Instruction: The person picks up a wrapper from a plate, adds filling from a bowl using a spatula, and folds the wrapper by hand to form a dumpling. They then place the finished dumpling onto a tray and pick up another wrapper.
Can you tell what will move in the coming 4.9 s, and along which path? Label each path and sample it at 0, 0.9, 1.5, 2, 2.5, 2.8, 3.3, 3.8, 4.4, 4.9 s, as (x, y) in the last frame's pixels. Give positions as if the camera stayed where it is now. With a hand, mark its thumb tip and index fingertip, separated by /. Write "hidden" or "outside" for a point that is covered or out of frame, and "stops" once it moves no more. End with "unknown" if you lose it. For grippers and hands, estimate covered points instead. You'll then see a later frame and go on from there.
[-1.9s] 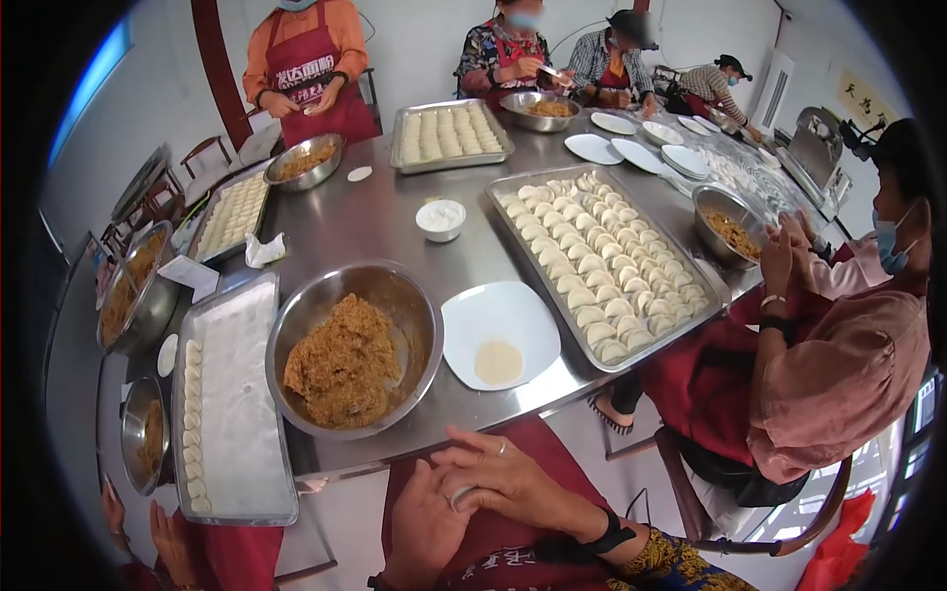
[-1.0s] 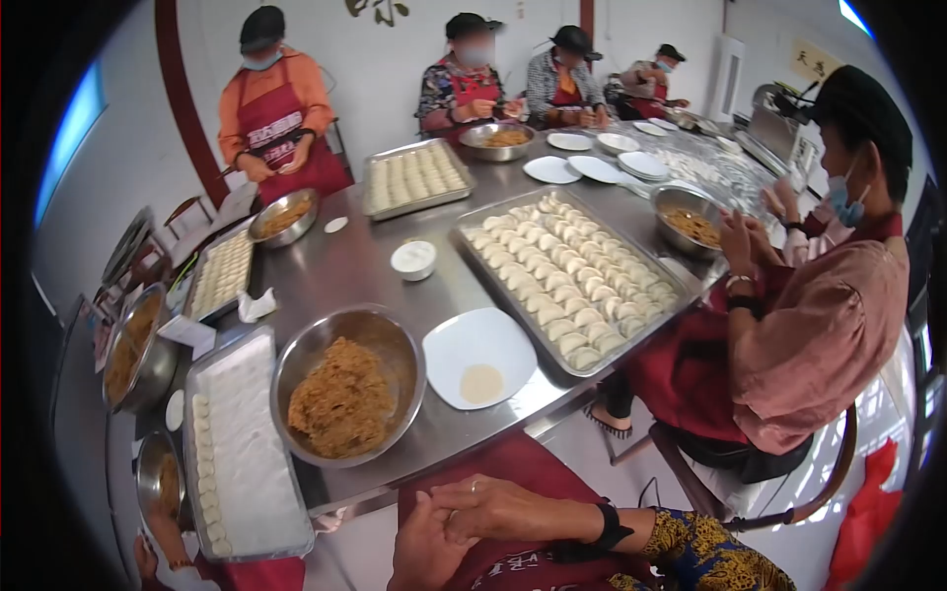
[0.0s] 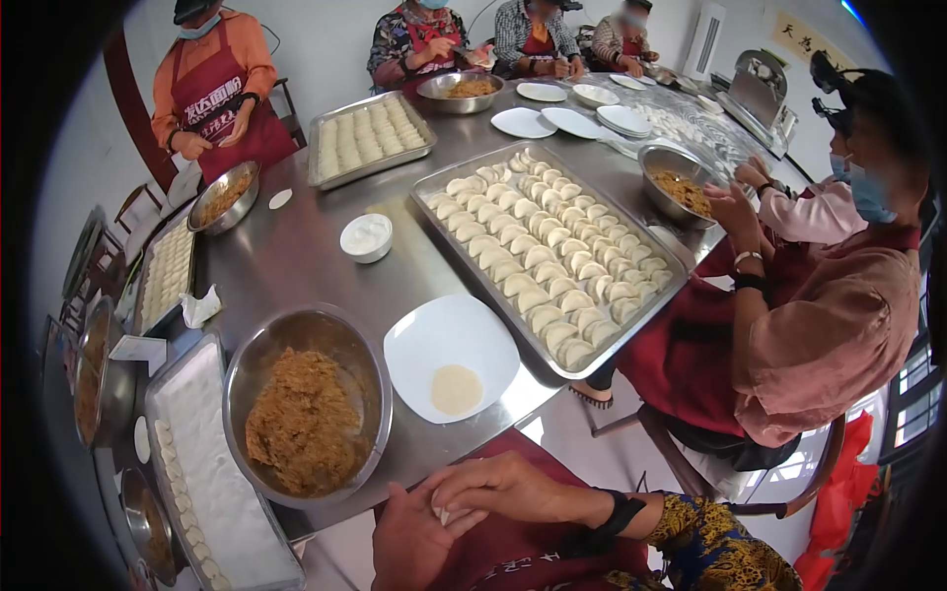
folded white dumpling: (442, 513) (508, 158) (511, 160) (494, 156) hidden hidden hidden hidden hidden hidden
round dough wrapper: (456, 389) (456, 389) (456, 389) (456, 389) (456, 389) (451, 398) (445, 411) (414, 531) (413, 534) (409, 544)
left hand: (391, 486)/(441, 478) (404, 452)/(424, 447) (409, 459)/(437, 462) (403, 449)/(414, 439) (411, 502)/(428, 495) (436, 512)/(451, 502) (404, 519)/(435, 507) (396, 529)/(415, 520) (408, 537)/(414, 514) (395, 550)/(400, 521)
right hand: (455, 503)/(441, 500) (515, 165)/(514, 165) (516, 161)/(521, 162) (464, 202)/(466, 208) (452, 427)/(450, 374) (453, 433)/(449, 389) (448, 425)/(443, 419) (428, 552)/(418, 542) (428, 528)/(427, 519) (418, 529)/(413, 527)

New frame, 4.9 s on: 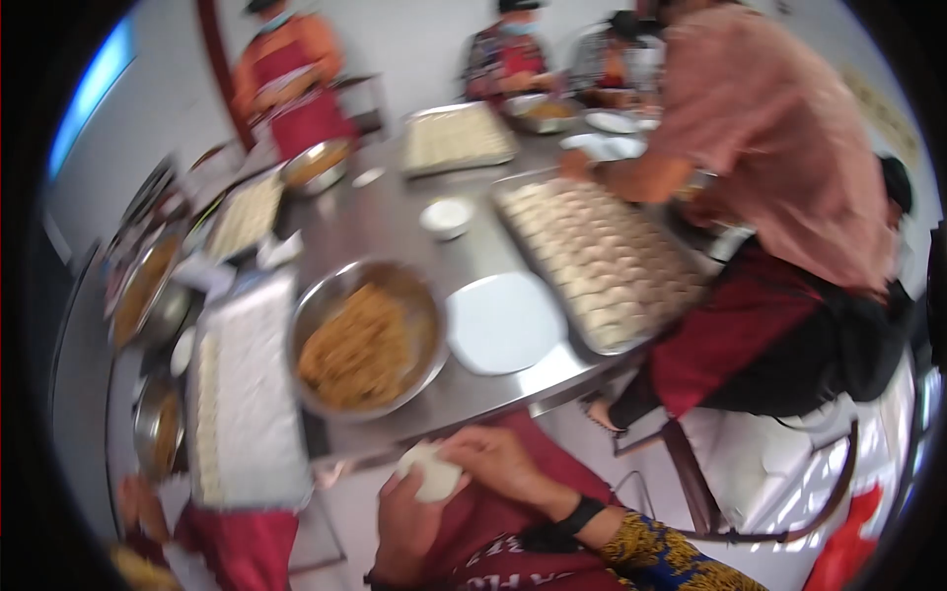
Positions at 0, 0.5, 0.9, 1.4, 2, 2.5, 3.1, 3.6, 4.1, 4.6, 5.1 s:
round dough wrapper: (429, 471) (390, 478) (385, 471) (380, 453) (364, 438) stops
flat metal filling spatula: hidden (369, 388) (348, 379) (363, 377) (370, 381) (388, 369) (381, 382) (363, 383) (360, 388) (376, 394) (364, 419)
left hand: (417, 466)/(429, 444) (366, 467)/(380, 451) (358, 461)/(373, 447) (341, 440)/(368, 426) (321, 425)/(347, 405) stops
right hand: (445, 451)/(440, 451) (385, 399)/(384, 367) (364, 373)/(367, 368) (384, 362)/(386, 362) (386, 359)/(386, 365) (401, 346)/(403, 353) (400, 356)/(403, 363) (382, 363)/(381, 365) (384, 368)/(383, 370) (409, 389)/(405, 383) (393, 439)/(393, 420)

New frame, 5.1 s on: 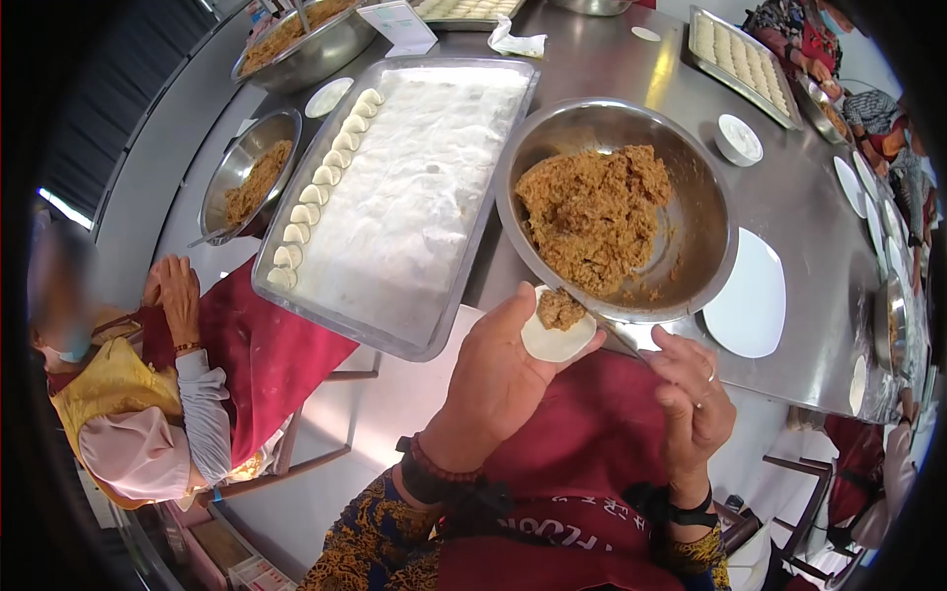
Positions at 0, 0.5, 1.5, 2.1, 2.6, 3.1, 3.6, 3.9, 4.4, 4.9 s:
round dough wrapper: (558, 325) (550, 329) (541, 332) (539, 333) (548, 343) (581, 375) (633, 418) hidden hidden hidden
flat metal filling spatula: (617, 335) (574, 350) (584, 348) (582, 350) (652, 300) hidden hidden hidden hidden hidden
left hand: (520, 288)/(564, 276) (511, 290)/(560, 284) (497, 293)/(550, 296) (487, 292)/(547, 296) (501, 303)/(555, 308) (546, 345)/(585, 346) (620, 373)/(652, 379) (670, 404)/(703, 398) (682, 405)/(708, 396) (671, 394)/(698, 402)
right hand: (648, 392)/(654, 362) (593, 431)/(598, 410) (609, 428)/(620, 403) (609, 436)/(619, 415) (678, 341)/(687, 325) (610, 315)/(611, 295) (677, 406)/(709, 375) (698, 447)/(725, 419) (718, 458)/(732, 434) (733, 464)/(729, 436)

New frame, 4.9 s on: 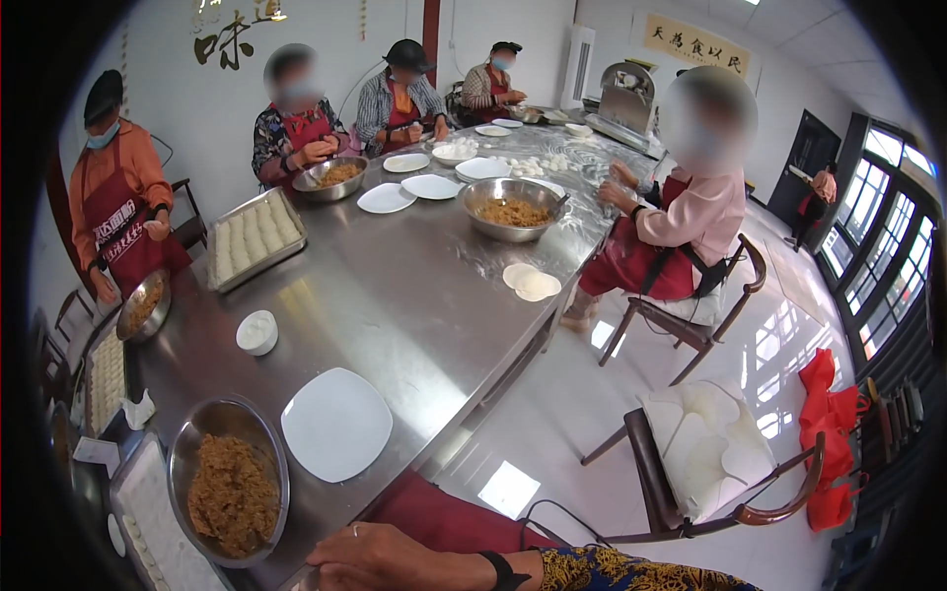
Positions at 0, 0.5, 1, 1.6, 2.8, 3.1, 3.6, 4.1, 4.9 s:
round dough wrapper: hidden hidden (354, 577) hidden (344, 553) (349, 556) (350, 562) (352, 562) (332, 560)
left hand: (323, 556)/(333, 546) (329, 556)/(334, 546) (326, 557)/(340, 540) (330, 560)/(349, 539) (304, 545)/(335, 527) (299, 549)/(337, 529) (306, 553)/(336, 535) (360, 566)/(353, 534) (322, 570)/(316, 544)

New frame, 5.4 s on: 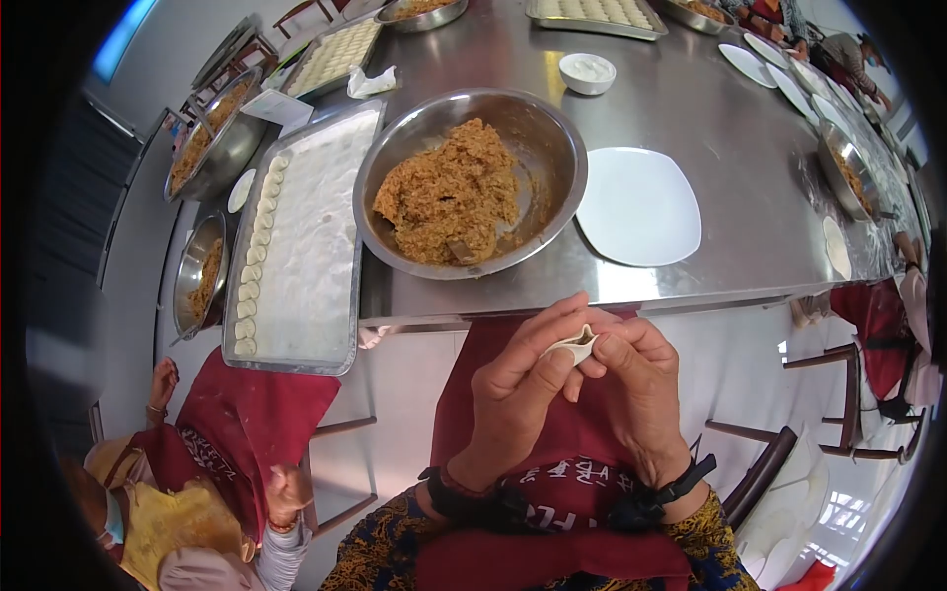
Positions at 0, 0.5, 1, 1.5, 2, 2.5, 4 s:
round dough wrapper: (571, 346) (567, 350) (567, 352) (574, 353) (571, 371) (563, 374) (563, 368)
left hand: (559, 353)/(583, 316) (566, 359)/(583, 321) (576, 358)/(580, 303) (572, 357)/(589, 316) (556, 341)/(595, 320) (536, 320)/(593, 336) (549, 332)/(588, 336)
right hand: (607, 336)/(592, 328) (598, 345)/(600, 335) (599, 343)/(591, 329) (593, 352)/(592, 341) (593, 356)/(590, 349) (586, 369)/(584, 356) (580, 370)/(583, 358)

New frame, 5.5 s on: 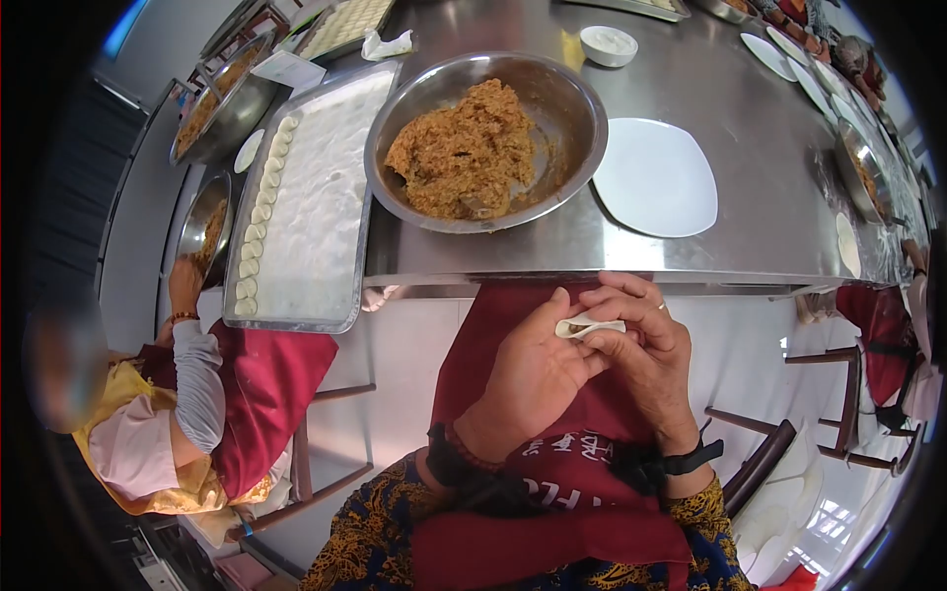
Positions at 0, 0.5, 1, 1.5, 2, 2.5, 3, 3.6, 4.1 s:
round dough wrapper: (587, 328) (585, 332) (590, 329) (604, 320) (605, 331) (597, 330) (597, 347) hidden hidden
left hand: (557, 290)/(601, 296) (573, 292)/(617, 299) (576, 292)/(622, 303) (566, 289)/(612, 298) (581, 300)/(615, 300) (556, 280)/(619, 303) (559, 282)/(618, 298) (554, 278)/(603, 297) (543, 285)/(582, 301)
right hand: (590, 340)/(593, 315) (590, 341)/(595, 328) (591, 338)/(594, 302) (597, 327)/(600, 309) (596, 336)/(603, 316) (595, 337)/(593, 319) (594, 340)/(589, 326) (589, 328)/(586, 320) (568, 321)/(568, 317)

